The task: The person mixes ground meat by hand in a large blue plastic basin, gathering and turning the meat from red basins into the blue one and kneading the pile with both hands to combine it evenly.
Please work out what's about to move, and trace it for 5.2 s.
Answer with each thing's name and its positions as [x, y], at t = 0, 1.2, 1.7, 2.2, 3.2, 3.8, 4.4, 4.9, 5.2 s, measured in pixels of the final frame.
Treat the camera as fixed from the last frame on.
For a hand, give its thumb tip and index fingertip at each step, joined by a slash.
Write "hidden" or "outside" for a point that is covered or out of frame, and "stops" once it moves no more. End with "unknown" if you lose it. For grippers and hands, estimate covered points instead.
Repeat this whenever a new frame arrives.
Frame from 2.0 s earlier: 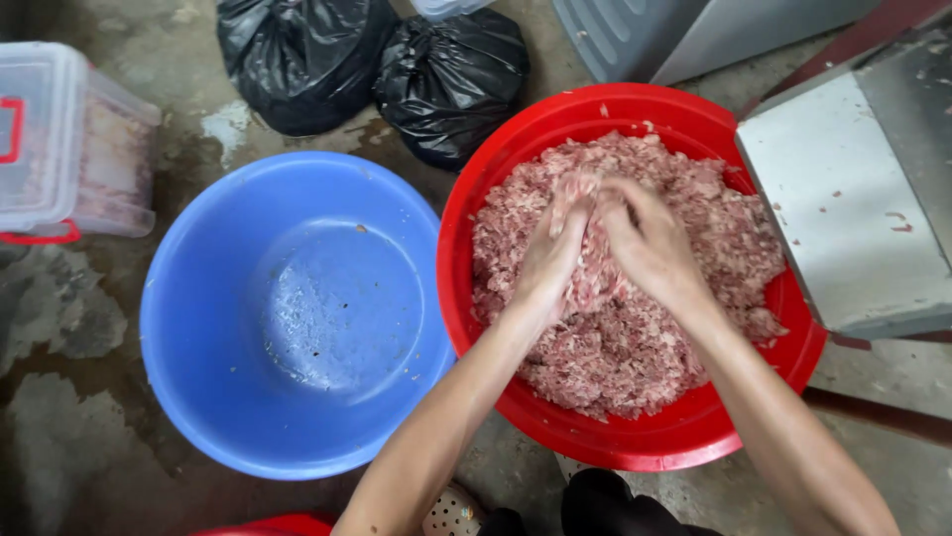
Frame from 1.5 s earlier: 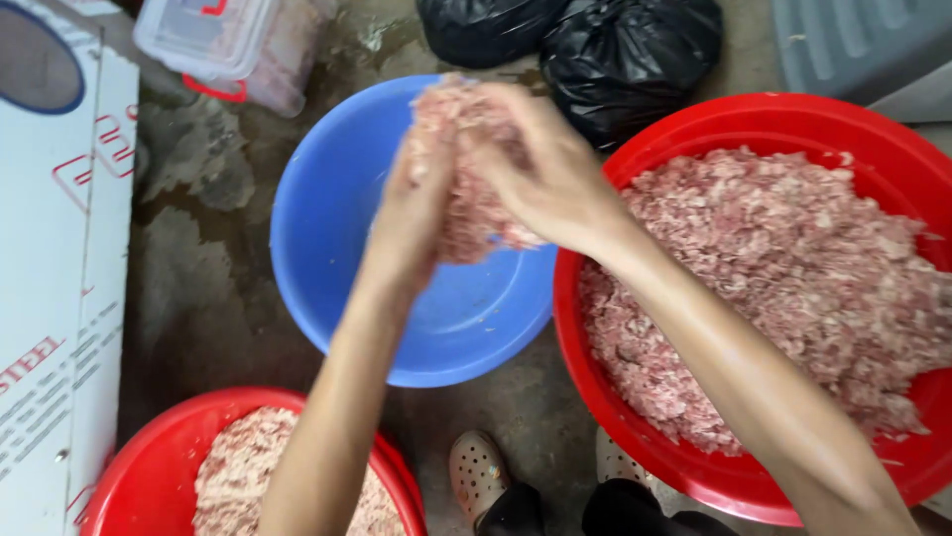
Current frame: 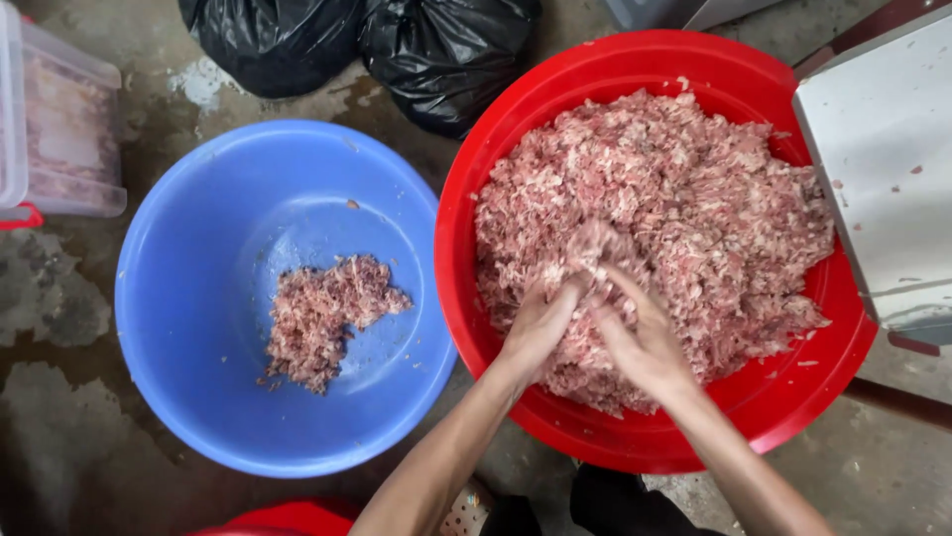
left hand: [581, 278]/[577, 270] [284, 373]/[289, 373] [452, 311]/[442, 275] [531, 180]/[501, 187] [52, 308]/[123, 230] [143, 524]/[133, 515] outside outside outside
right hand: [589, 303]/[603, 264] [317, 325]/[317, 314] [500, 188]/[514, 163] [542, 176]/[537, 163] [82, 274]/[87, 232] [247, 371]/[256, 356] outside outside outside

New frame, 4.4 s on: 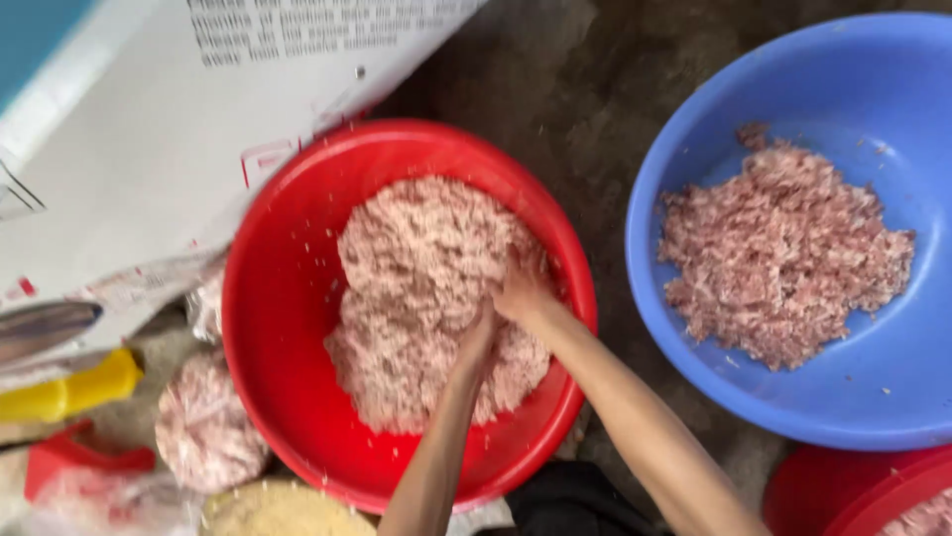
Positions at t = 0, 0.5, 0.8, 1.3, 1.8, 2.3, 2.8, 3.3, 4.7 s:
left hand: [488, 289]/[491, 296] [481, 267]/[512, 276] [461, 269]/[416, 264] [469, 287]/[433, 271] [700, 259]/[700, 223] [819, 236]/[821, 211] [731, 333]/[751, 315] [948, 428]/[929, 408] outside
right hand: [487, 279]/[516, 237] [472, 252]/[467, 266] [461, 264]/[451, 257] [479, 254]/[466, 255] [785, 241]/[689, 198] [912, 382]/[905, 365] [813, 418]/[799, 383] outside outside

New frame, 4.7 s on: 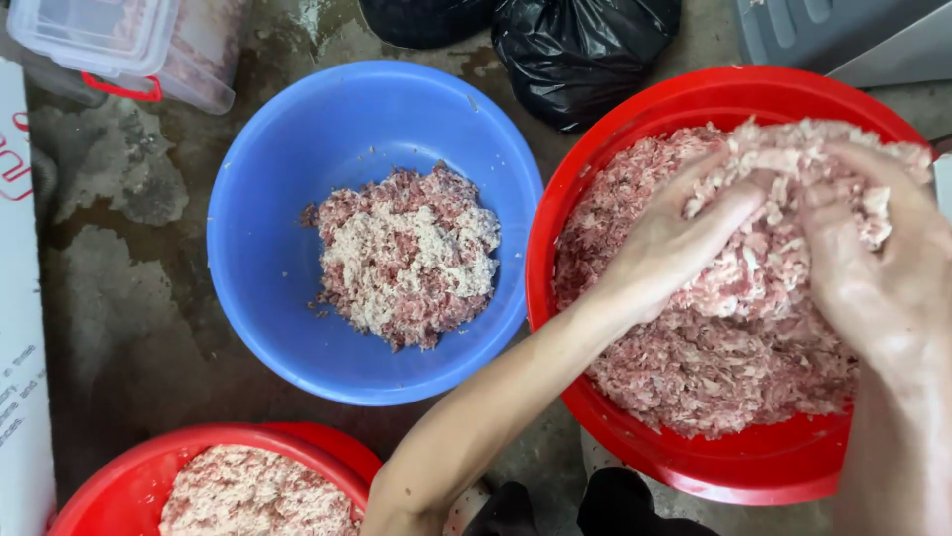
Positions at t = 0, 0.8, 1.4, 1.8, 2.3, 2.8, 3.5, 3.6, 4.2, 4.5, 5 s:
left hand: [765, 191]/[725, 150] [339, 225]/[330, 220] [656, 260]/[609, 232] [675, 297]/[628, 293] [769, 218]/[682, 193] [380, 230]/[368, 196] [419, 281]/[409, 287] [419, 288]/[413, 287] [202, 529]/[191, 510] outside outside/[269, 498]
right hand: [813, 194]/[834, 152] [465, 184]/[471, 170] [712, 353]/[750, 318] [707, 322]/[727, 311] [868, 240]/[858, 184] [457, 193]/[497, 145] [438, 237]/[431, 229] [444, 238]/[442, 231] [304, 382]/[303, 369] [235, 530]/[225, 497] [240, 533]/[245, 521]

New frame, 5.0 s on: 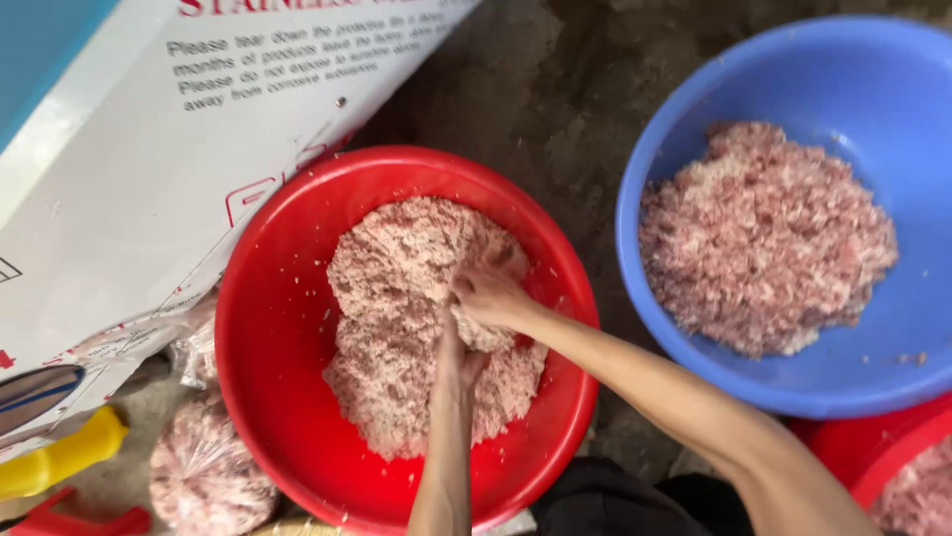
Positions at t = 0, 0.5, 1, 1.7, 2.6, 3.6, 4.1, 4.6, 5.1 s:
blue plastic basin: [811, 216] [811, 216] [811, 216] [811, 216] [811, 216] [811, 216] [811, 216] [811, 216] [808, 264]
left hand: [447, 296]/[483, 290] [536, 237]/[539, 227] [759, 226]/[741, 221] [518, 363]/[490, 326] [501, 306]/[513, 299] [640, 296]/[638, 281] [601, 348]/[573, 310] [550, 363]/[529, 323] [641, 222]/[620, 181]
right hand: [454, 291]/[453, 282] [565, 259]/[564, 195] [876, 295]/[878, 276] [797, 281]/[805, 275] [820, 316]/[820, 307] [818, 352]/[810, 341] [778, 363]/[778, 351] [935, 329]/outside outside

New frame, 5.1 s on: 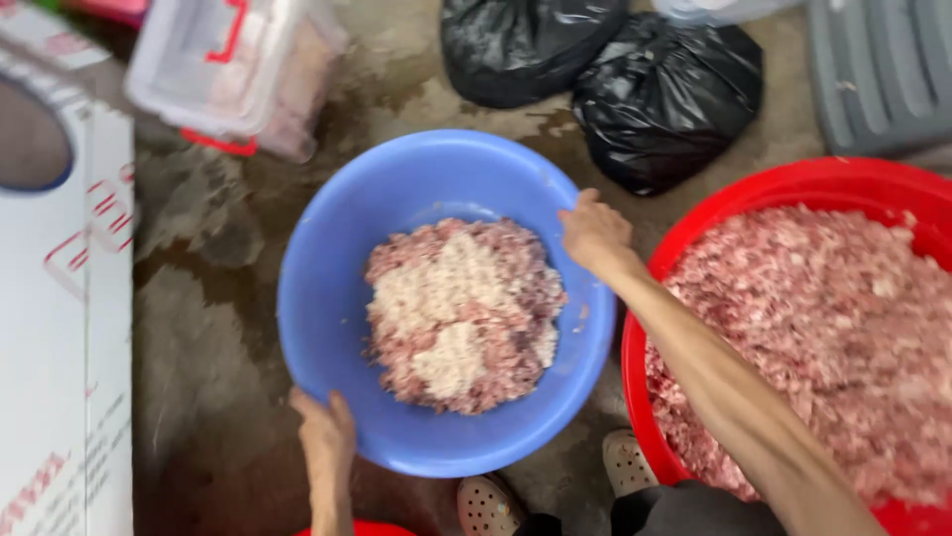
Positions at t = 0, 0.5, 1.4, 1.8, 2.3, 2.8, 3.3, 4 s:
blue plastic basin: [448, 302] [419, 288] [332, 221] stops
pile of ground meat: [464, 314] [464, 314] [437, 300] [439, 283] [465, 290] [429, 287] [444, 297] [425, 277]
left hand: [332, 394]/[292, 386] [331, 396]/[284, 390] [410, 293]/[410, 290] [421, 308]/[397, 294] [445, 255]/[431, 240] [418, 347]/[382, 313] [442, 291]/[432, 311] [472, 355]/[431, 351]
right hand: [559, 215]/[587, 205] [578, 166]/[585, 168] [442, 287]/[452, 261] [479, 265]/[485, 228] [463, 231]/[468, 212] [477, 313]/[471, 284] [459, 261]/[460, 266] [467, 336]/[475, 275]

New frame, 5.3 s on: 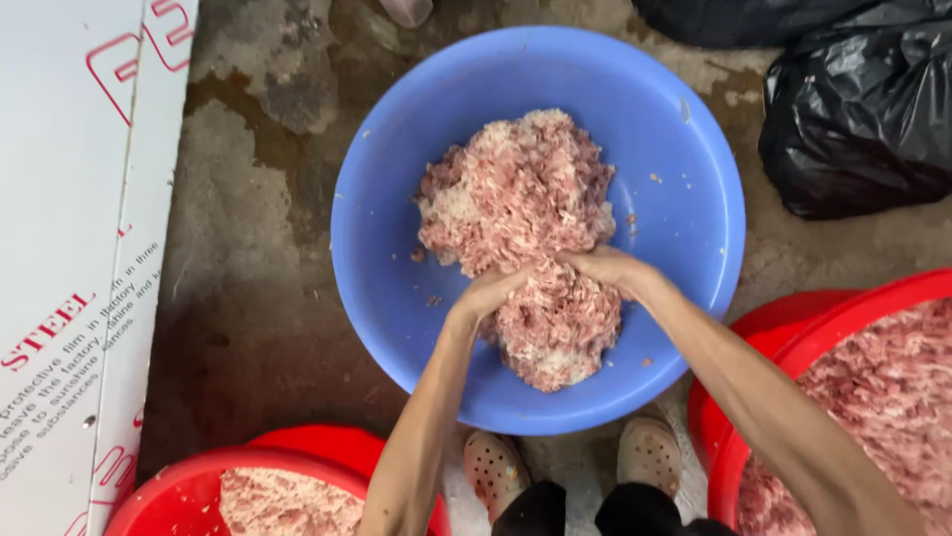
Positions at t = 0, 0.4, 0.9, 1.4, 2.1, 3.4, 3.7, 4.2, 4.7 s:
pile of ground meat: [524, 243] [515, 220] [511, 221] [519, 220] [504, 205] [516, 176] [511, 202] [517, 217] [513, 218]
left hand: [527, 267]/[519, 279] [511, 261]/[505, 254] [554, 299]/[528, 330] [519, 250]/[528, 261] [496, 263]/[488, 216] [474, 181]/[425, 143] [472, 214]/[428, 197] [497, 244]/[490, 229] [507, 280]/[499, 269]
right hand: [548, 251]/[564, 245] [537, 241]/[551, 229] [550, 277]/[586, 230] [569, 238]/[561, 219] [571, 235]/[611, 204] [570, 169]/[595, 121] [567, 194]/[588, 190] [528, 214]/[556, 228] [568, 292]/[569, 263]

